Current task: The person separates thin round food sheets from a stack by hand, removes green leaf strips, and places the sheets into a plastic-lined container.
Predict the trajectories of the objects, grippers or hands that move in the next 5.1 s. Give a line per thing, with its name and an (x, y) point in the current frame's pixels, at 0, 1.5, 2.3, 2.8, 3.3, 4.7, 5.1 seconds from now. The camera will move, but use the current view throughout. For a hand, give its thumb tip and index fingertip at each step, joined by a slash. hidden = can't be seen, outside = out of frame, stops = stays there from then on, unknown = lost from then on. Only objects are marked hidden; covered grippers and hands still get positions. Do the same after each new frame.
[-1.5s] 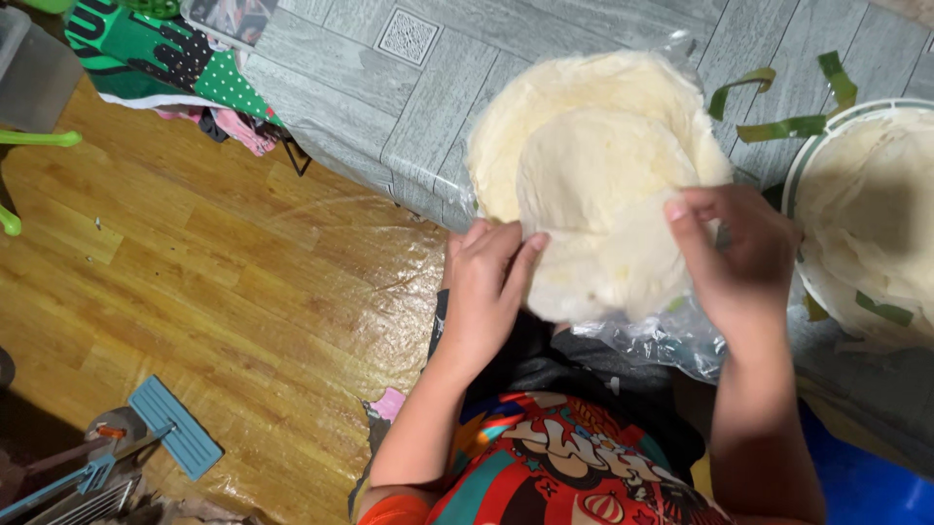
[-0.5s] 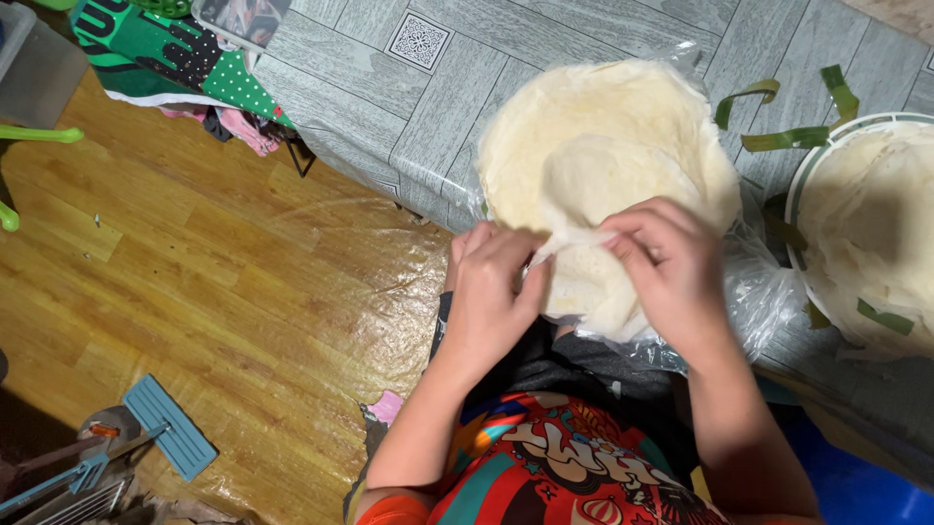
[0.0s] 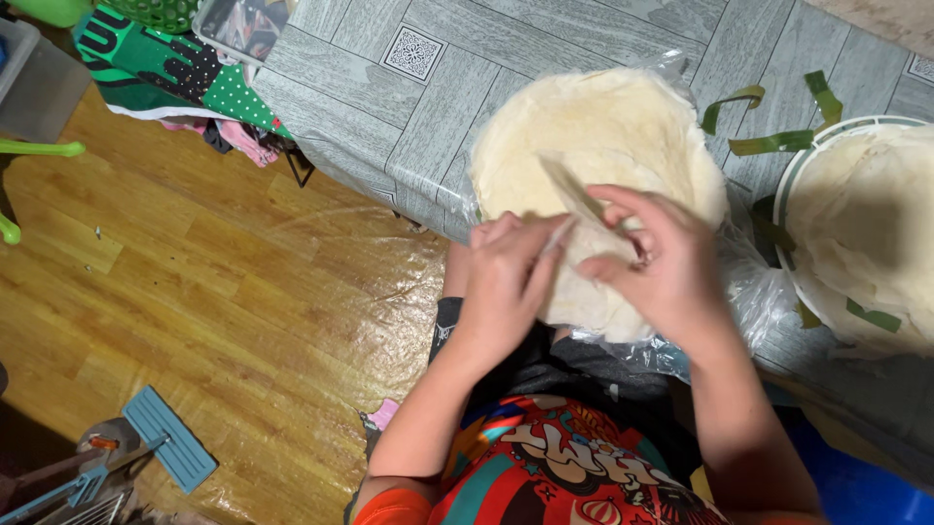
thin round wrapper sheet: (591, 241) (615, 259) (777, 191) (894, 234) (894, 234) hidden hidden
thin round wrapper sheet: hidden hidden (498, 221) (505, 255) (545, 213) (910, 216) (910, 216)
green leaf strip: hidden hidden (653, 267) (653, 267) (653, 267) (653, 267) (697, 228)
left hand: (556, 248)/(566, 217) (630, 211)/(606, 186) (418, 143)/(438, 159) (438, 152)/(462, 146) (554, 184)/(566, 144) (611, 261)/(609, 233) (606, 290)/(600, 256)
right hand: (598, 241)/(604, 203) (646, 198)/(630, 189) (858, 147)/(836, 179) (523, 202)/(507, 213) (587, 169)/(571, 145) (635, 307)/(655, 287) (693, 268)/(697, 274)

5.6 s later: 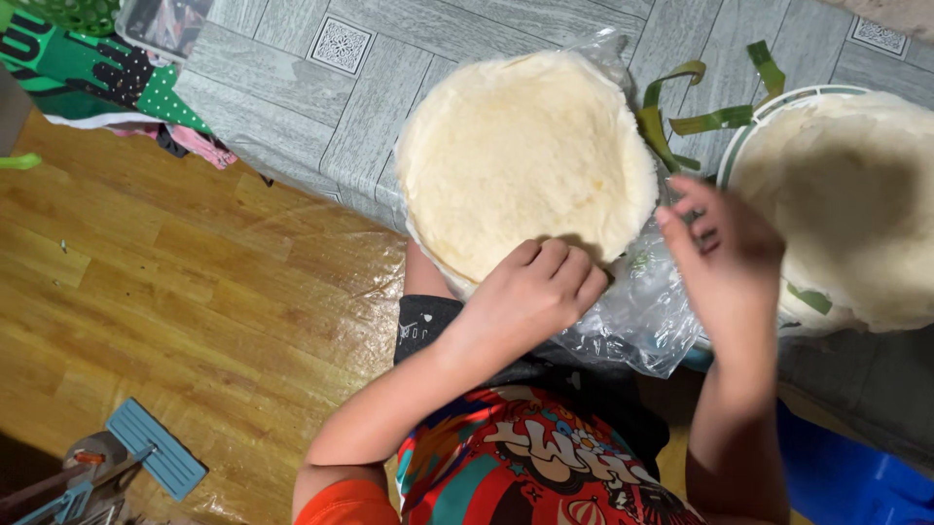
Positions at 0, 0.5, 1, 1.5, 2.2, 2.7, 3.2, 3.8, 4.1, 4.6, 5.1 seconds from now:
green leaf strip: (598, 288) (598, 288) (598, 288) (597, 270) (589, 265) (602, 280) (542, 235) (374, 166) (340, 163) (304, 197) (184, 231)
bunch of round wrapper sheets: (525, 163) (525, 163) (525, 163) (535, 170) (533, 168) (527, 168) (543, 167) (411, 166) (371, 151) (335, 172) (54, 184)
left hand: (566, 282)/(580, 260) (560, 268)/(543, 253) (590, 270)/(585, 245) (574, 239)/(552, 248) (581, 218)/(578, 208) (608, 218)/(597, 203) (510, 176)/(515, 211) (303, 123)/(324, 119) (258, 128)/(281, 107) (216, 171)/(240, 142) (100, 192)/(123, 154)
right hand: (662, 215)/(679, 183) (602, 275)/(590, 268) (599, 255)/(612, 240) (590, 271)/(638, 239) (608, 258)/(646, 242) (615, 219)/(620, 228) (620, 237)/(629, 257) (641, 224)/(659, 252) (637, 211)/(667, 206) (477, 233)/(489, 170) (510, 220)/(511, 165)

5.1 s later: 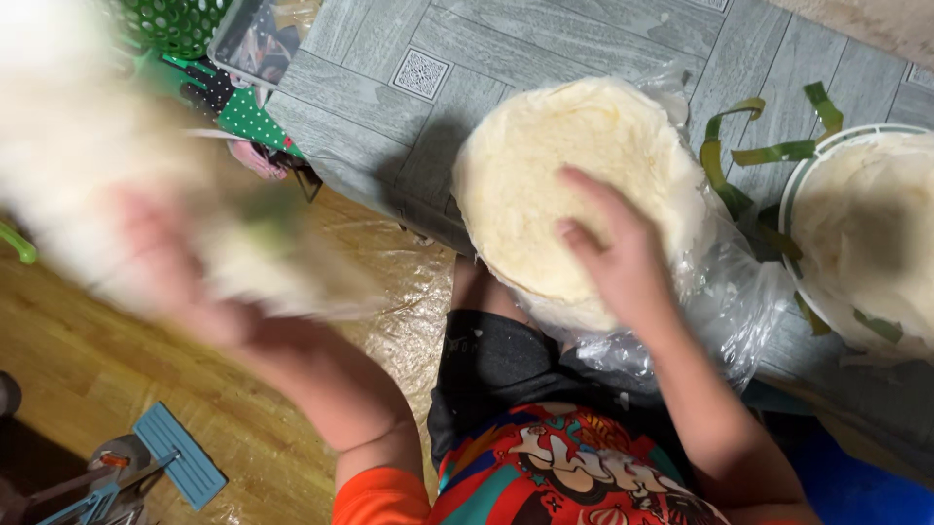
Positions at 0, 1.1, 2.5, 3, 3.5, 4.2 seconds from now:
green leaf strip: (267, 226) (696, 283) (699, 278) (717, 257) (684, 259) hidden
bunch of round wrapper sheets: (161, 182) (596, 185) (592, 192) (593, 199) (544, 209) (579, 188)
left hand: (202, 189)/(220, 158) (653, 295)/(659, 268) (595, 237)/(577, 237) (617, 211)/(615, 195) (373, 184)/(389, 187) (264, 163)/(271, 129)
right hand: (553, 229)/(555, 178) (681, 286)/(681, 268) (668, 274)/(686, 239) (684, 222)/(680, 222) (697, 215)/(692, 220) (666, 218)/(703, 185)

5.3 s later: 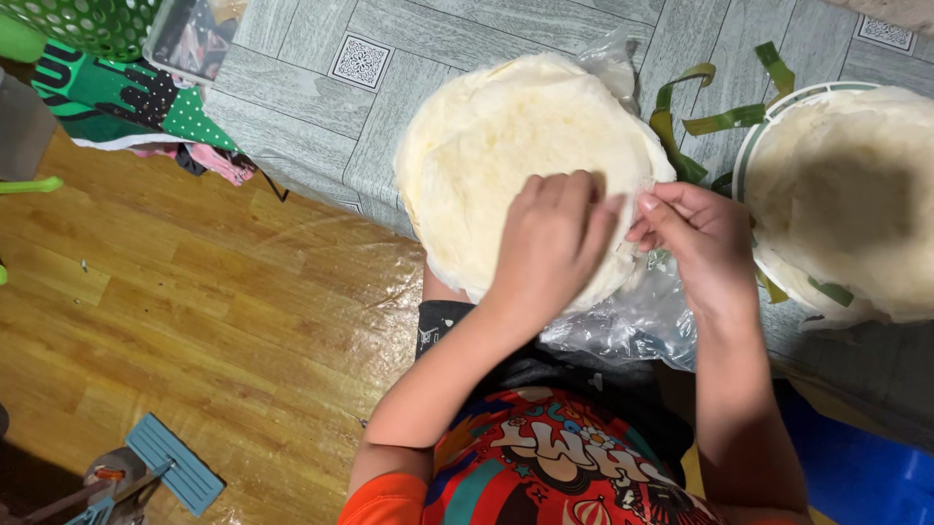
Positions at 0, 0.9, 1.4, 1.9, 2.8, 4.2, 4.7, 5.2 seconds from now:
thin round wrapper sheet: (547, 175) (537, 171) (587, 184) (574, 203) (920, 154) (860, 202) stops
thin round wrapper sheet: hidden hidden hidden hidden (435, 185) (578, 96) (553, 161) (535, 249)
left hand: (612, 196)/(595, 198) (575, 222)/(571, 219) (478, 156)/(479, 155) (475, 176)/(478, 186) (381, 161)/(393, 198) (500, 115)/(484, 80) (488, 149)/(487, 151) (480, 235)/(465, 256)
right hand: (648, 203)/(636, 198) (602, 194)/(626, 141) (688, 154)/(686, 166) (650, 137)/(668, 142) outside (708, 156)/(753, 94) (625, 257)/(613, 258) (634, 231)/(640, 135)

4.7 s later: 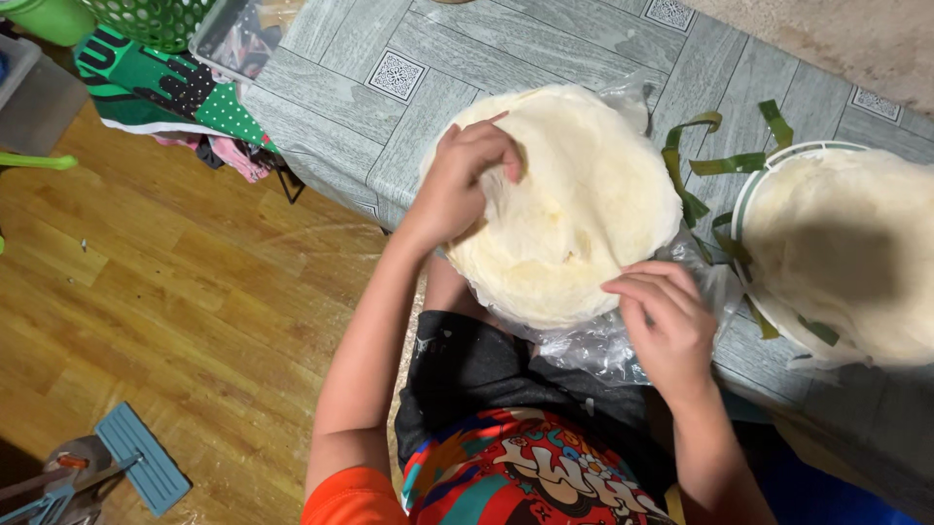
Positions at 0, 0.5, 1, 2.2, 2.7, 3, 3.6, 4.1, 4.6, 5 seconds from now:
thin round wrapper sheet: (569, 190) (546, 266) (593, 261) (604, 262) (583, 237) (591, 241) (574, 269) (588, 247) (589, 267) (592, 270)
left hand: (509, 172)/(508, 174) (502, 244)/(483, 265) (568, 215)/(578, 210) (599, 240)/(589, 241) (572, 223)/(534, 187) (536, 186)/(542, 181) (557, 254)/(564, 218) (599, 245)/(576, 190) (555, 214)/(553, 193) (559, 227)/(562, 203)
right hand: (628, 287)/(617, 285) (641, 259)/(652, 173) (638, 267)/(635, 239) (656, 250)/(661, 230) (624, 206)/(616, 204) (660, 194)/(653, 196) (608, 224)/(602, 203) (617, 201)/(615, 204) (644, 191)/(641, 195) (604, 225)/(610, 204)

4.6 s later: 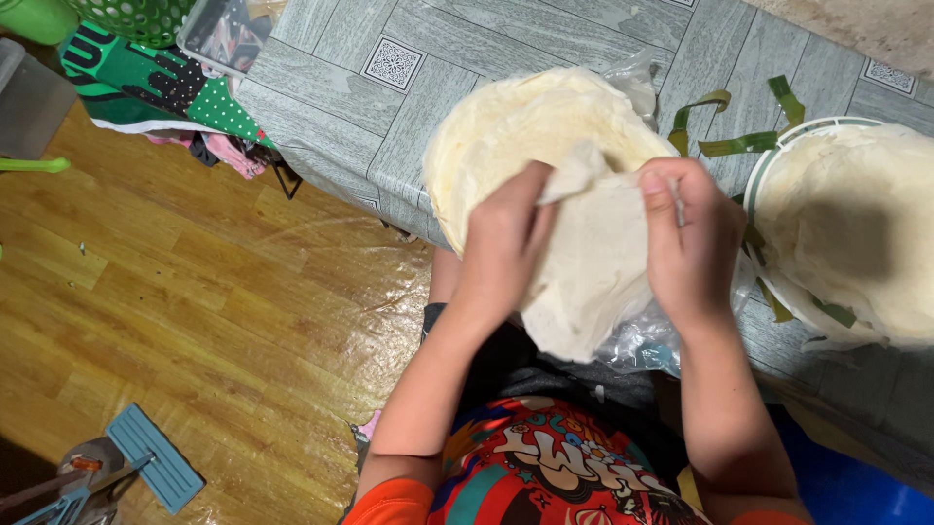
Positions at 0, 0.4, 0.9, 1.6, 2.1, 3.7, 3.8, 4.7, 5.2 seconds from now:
thin round wrapper sheet: (591, 255) (594, 257) (663, 184) (687, 198) (793, 150) (902, 235) (902, 235) hidden hidden
thin round wrapper sheet: hidden hidden (507, 204) (536, 191) (542, 192) outside outside (841, 215) (841, 215)
left hand: (556, 201)/(553, 179) (560, 215)/(563, 189) (461, 182)/(475, 188) (552, 165)/(512, 108) (555, 139)/(546, 164) (915, 98)/(881, 44) unknown
right hand: (648, 175)/(645, 180) (606, 211)/(612, 190) (753, 136)/(731, 157) (773, 133)/(747, 141) (833, 107)/(808, 107) outside outside (708, 311)/(710, 278) (680, 271)/(677, 263)

